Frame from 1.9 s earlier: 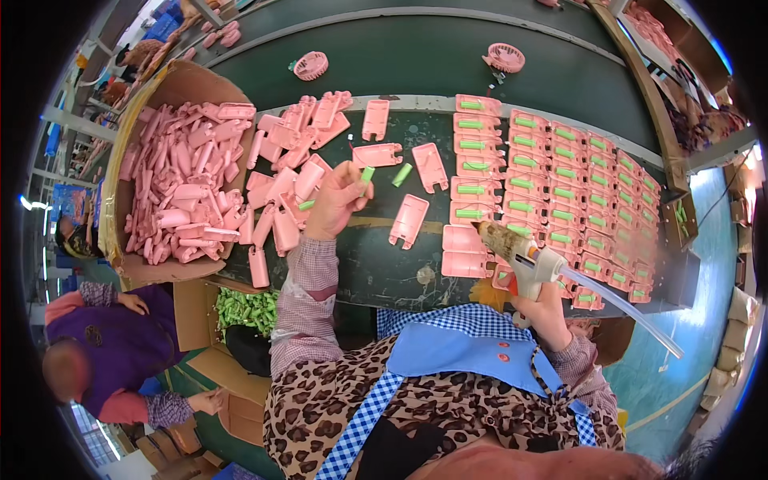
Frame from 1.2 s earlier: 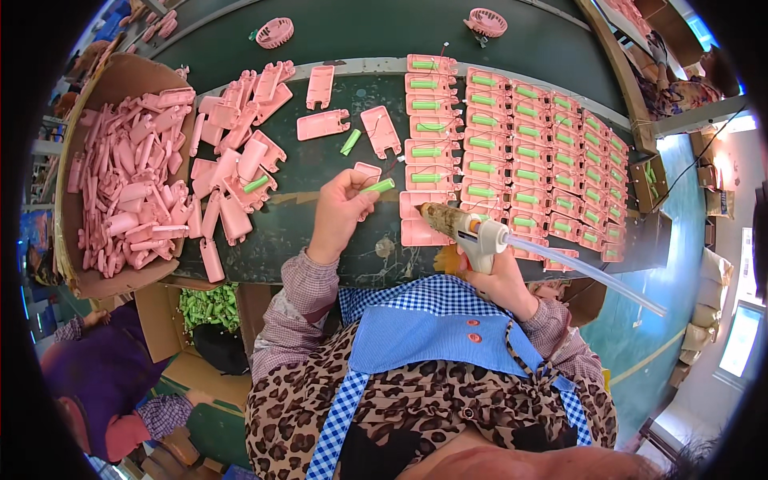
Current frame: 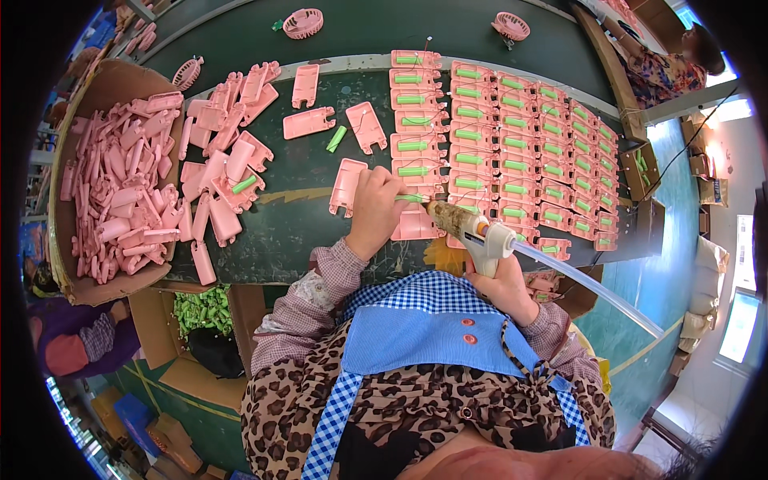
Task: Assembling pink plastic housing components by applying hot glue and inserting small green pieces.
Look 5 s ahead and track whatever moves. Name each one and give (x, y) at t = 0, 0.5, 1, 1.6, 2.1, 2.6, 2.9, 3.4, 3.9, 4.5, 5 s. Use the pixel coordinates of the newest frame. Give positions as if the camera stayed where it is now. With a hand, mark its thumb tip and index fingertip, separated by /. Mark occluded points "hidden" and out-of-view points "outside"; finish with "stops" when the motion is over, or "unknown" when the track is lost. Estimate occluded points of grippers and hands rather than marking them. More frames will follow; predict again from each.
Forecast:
hot glue gun: (482, 236) (484, 234) (479, 247) (479, 250) (485, 263) (485, 259) (491, 257) (495, 255) (495, 252) (496, 248) (492, 247)
green battery: (336, 138) (339, 135) (333, 150) (384, 210) (414, 225) stops
pink plastic housing: (347, 186) (347, 186) (347, 186) (347, 186) (347, 186) (347, 186) (347, 186) (347, 186) (352, 192) (362, 170) (355, 182)
pink plastic housing: (366, 127) (366, 127) (366, 127) (366, 127) (366, 127) (366, 127) (366, 127) (367, 126) (367, 138) (364, 138) (336, 163)
left hand: (404, 202)/(402, 192) (339, 143)/(334, 123) (338, 157)/(323, 168) (380, 217)/(378, 209) (405, 229)/(404, 218) (407, 230)/(404, 221) (395, 220)/(391, 209) (358, 148)/(374, 138) (356, 188)/(360, 185) (353, 155)/(360, 141) (303, 143)/(300, 126)
right hand: (469, 275)/(471, 254) (472, 277)/(467, 246) (473, 288)/(465, 263) (473, 289)/(470, 274) (477, 300)/(473, 282) (475, 292)/(475, 270) (479, 299)/(472, 271) (484, 299)/(478, 260) unknown

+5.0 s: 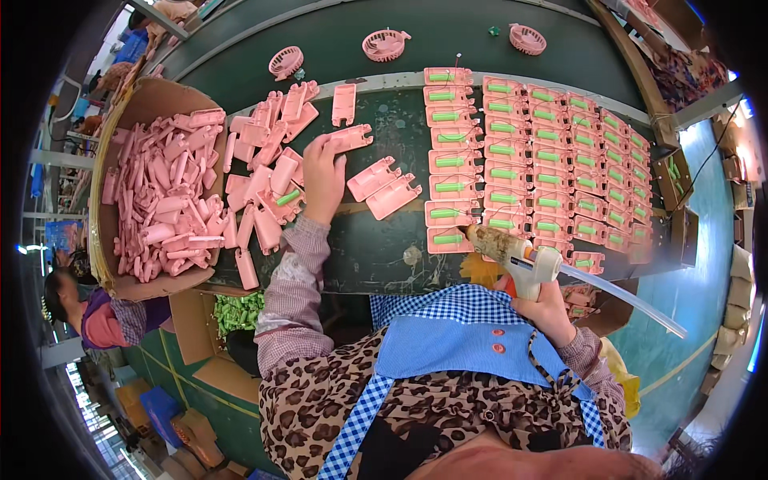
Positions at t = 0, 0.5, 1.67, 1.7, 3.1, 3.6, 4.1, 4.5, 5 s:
pink plastic housing: (348, 139) (371, 152) (371, 161) stops
pink plastic housing: hidden hidden hidden hidden (318, 109) (368, 107) (375, 108) stops
pink plastic housing: hidden hidden (305, 93) (305, 93) (305, 93) (305, 93) (305, 93) (337, 91) (354, 69)
left hand: (344, 159)/(341, 143) (364, 170)/(365, 156) (301, 103)/(296, 93) (298, 104)/(293, 94) (317, 114)/(315, 122) (351, 104)/(351, 103) (300, 100)/(300, 96) (349, 99)/(352, 90) (356, 80)/(366, 66)

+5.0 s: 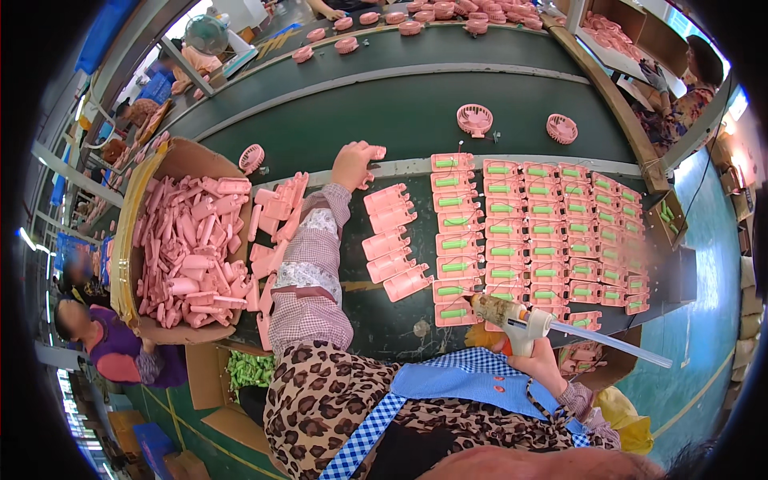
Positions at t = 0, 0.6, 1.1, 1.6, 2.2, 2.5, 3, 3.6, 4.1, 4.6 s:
hot glue gun: (521, 322) (518, 320) (518, 322) (523, 323) (529, 327) (527, 326) (529, 329) (528, 326) (527, 323) (540, 321)
pink plastic housing: (407, 283) (407, 283) (407, 283) (407, 283) (407, 283) (407, 283) (407, 283) (402, 319) (410, 326) (417, 307)
pink plastic housing: (390, 265) (390, 265) (390, 265) (390, 265) (390, 265) (397, 301) (389, 300) (383, 295) (401, 300) (412, 285)
pink plastic housing: (370, 154) (357, 163) (394, 170) (403, 176) stops
pink plastic housing: (365, 178) (362, 178) (399, 190) (405, 194) stops
left hand: (371, 164)/(380, 151) (359, 171)/(363, 166) (390, 181)/(395, 174) (378, 213)/(372, 190) (391, 264)/(382, 244) (398, 311)/(403, 296) (376, 293)/(366, 288) (381, 313)/(380, 304) (383, 313)/(381, 306) (402, 295)/(397, 274)
right hand: (510, 362)/(502, 339) (507, 361)/(500, 338) (506, 361)/(500, 339) (509, 362)/(503, 331) (515, 367)/(508, 335) (513, 367)/(506, 337) (514, 368)/(507, 341) (513, 366)/(506, 338) (519, 363)/(517, 335) (523, 359)/(521, 327)

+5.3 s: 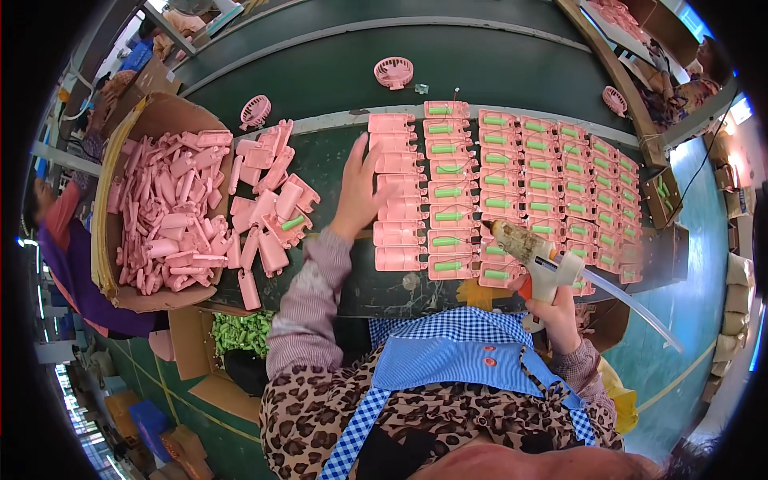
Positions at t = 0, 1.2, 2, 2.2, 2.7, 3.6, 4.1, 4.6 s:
hot glue gun: (547, 264) (548, 253) (544, 254) (551, 257) (566, 251) (548, 225) (544, 224) (543, 229)
pink plastic housing: (400, 258) (402, 257) (399, 241) stops
pink plastic housing: (400, 234) (400, 233) (400, 217) stops
handful of green batteries: hidden hidden hidden hidden hidden (231, 318) (235, 319) (209, 325)
left hand: (394, 185)/(379, 146) (401, 273)/(398, 230) (385, 165)/(361, 129) (404, 130)/(384, 101) (370, 174)/(348, 144) (254, 304)/(240, 301) (249, 312)/(240, 308) (210, 325)/(210, 324)
right hand: (528, 307)/(527, 272) (531, 295)/(526, 265) (530, 297)/(526, 267) (534, 297)/(531, 269) (550, 290)/(553, 266) (543, 266)/(545, 241) (540, 268)/(541, 242) (534, 271)/(532, 240)

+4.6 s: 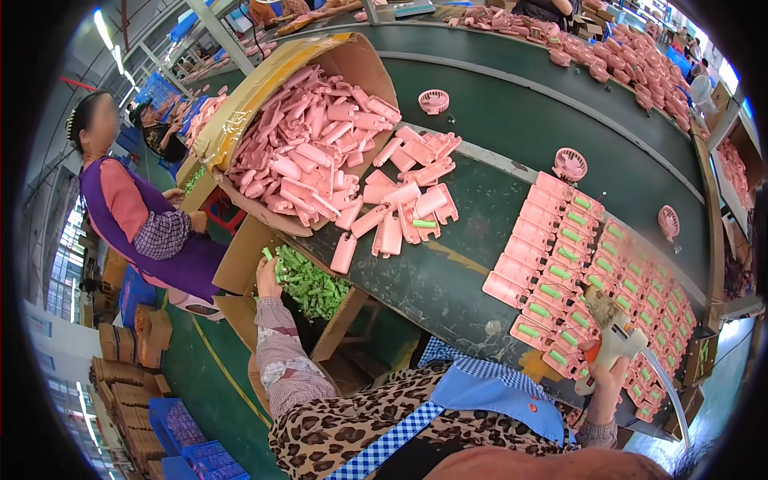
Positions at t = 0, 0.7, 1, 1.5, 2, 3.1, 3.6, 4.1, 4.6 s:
hot glue gun: (616, 336) (613, 336) (614, 340) (613, 337) (622, 353) (625, 352) (619, 351) (620, 347) (613, 336)
handful of green batteries: (271, 257) (266, 241) (360, 206) (463, 197) stops
empty cardboard box: hidden (569, 88) (569, 88) (569, 88) (557, 68) outside (175, 212) (135, 85) (197, 68)
left hand: (275, 257)/(275, 257) (262, 231)/(263, 222) (356, 197)/(360, 183) (460, 155)/(457, 129) (523, 63)/(509, 55) (206, 283)/(208, 258) (65, 358)/(70, 343) (49, 168)/(54, 174) (131, 78)/(125, 87)
right hand: (594, 365)/(603, 341) (589, 367)/(595, 339) (590, 369)/(595, 344) (591, 367)/(592, 347) (596, 373)/(603, 362) (606, 375)/(617, 348) (599, 379)/(604, 351) (595, 374)/(603, 350) (591, 365)/(598, 344)

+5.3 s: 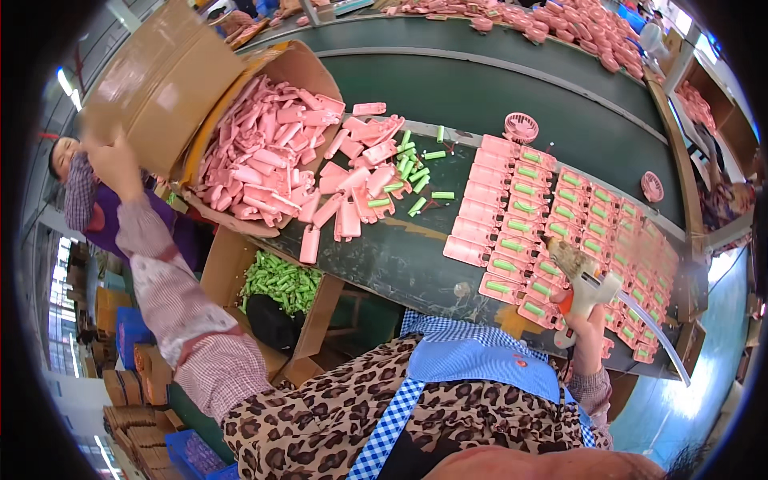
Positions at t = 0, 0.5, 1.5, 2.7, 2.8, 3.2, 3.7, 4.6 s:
hot glue gun: (589, 284) (591, 296) (595, 273) (637, 253) (638, 247) (665, 233) (535, 150) (535, 156)
empty cardboard box: (162, 86) (84, 292) hidden hidden hidden hidden hidden hidden
green battery: hidden hidden (412, 137) hidden hidden (414, 154) (442, 139) (494, 142)
left hand: (121, 123)/(102, 124) (379, 106)/(383, 106) (413, 141)/(411, 134) (397, 152)/(399, 152) (395, 153)/(397, 154) (404, 165)/(406, 160) (440, 143)/(442, 139) (492, 144)/(487, 140)
right hand: (569, 317)/(571, 289) (569, 327)/(573, 301) (574, 308)/(575, 287) (619, 293)/(624, 261) (623, 288)/(627, 260) (663, 230)/(662, 209) (531, 181)/(533, 168) (526, 187)/(529, 178)

